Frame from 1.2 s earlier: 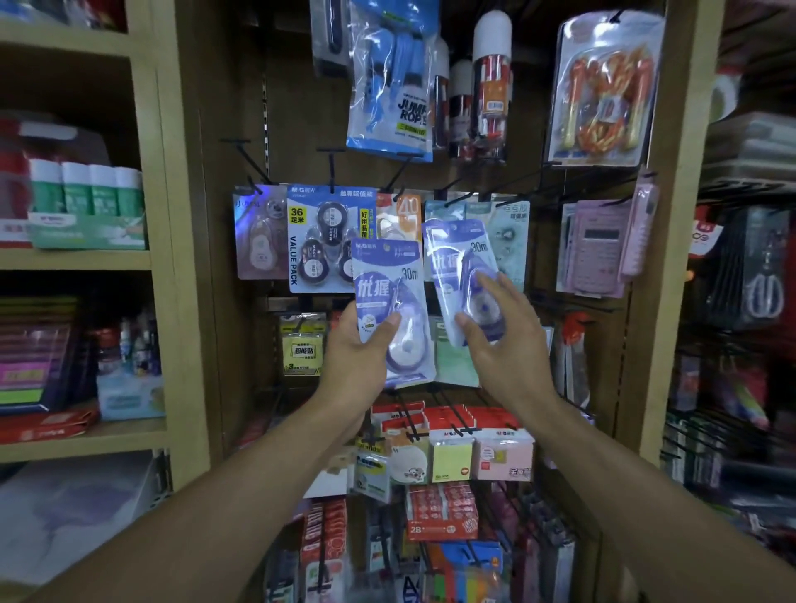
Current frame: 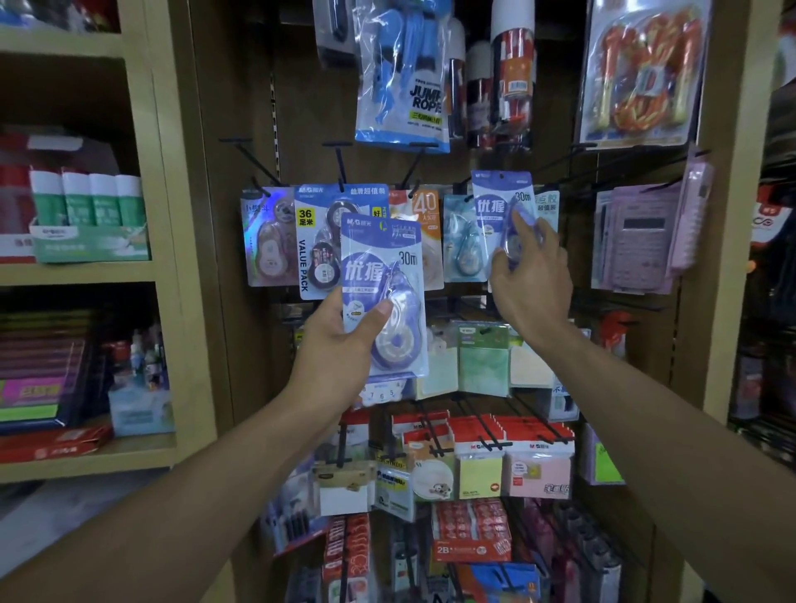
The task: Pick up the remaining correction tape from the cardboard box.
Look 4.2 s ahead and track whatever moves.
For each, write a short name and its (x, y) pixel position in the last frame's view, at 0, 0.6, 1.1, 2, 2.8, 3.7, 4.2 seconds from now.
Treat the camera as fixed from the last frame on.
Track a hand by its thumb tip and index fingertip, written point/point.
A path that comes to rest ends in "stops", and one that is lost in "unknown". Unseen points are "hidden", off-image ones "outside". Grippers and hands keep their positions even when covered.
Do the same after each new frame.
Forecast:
purple correction tape pack: (506, 229) (478, 232) (467, 236) (460, 221) (460, 221) hidden hidden
purple correction tape pack: (383, 296) (400, 290) (371, 329) (466, 297) (499, 222) (472, 234) (468, 237)
left hand: (385, 302)/(385, 275) (404, 297)/(400, 264) (374, 335)/(384, 310) (455, 305)/(463, 292) (436, 344)/(421, 290) (415, 328)/(396, 265) (400, 314)/(377, 253)
right hand: (501, 249)/(519, 214) (473, 255)/(482, 225) (467, 253)/(475, 235) (467, 353)/(484, 296) (491, 252)/(516, 212) (471, 261)/(482, 227) (466, 257)/(478, 234)

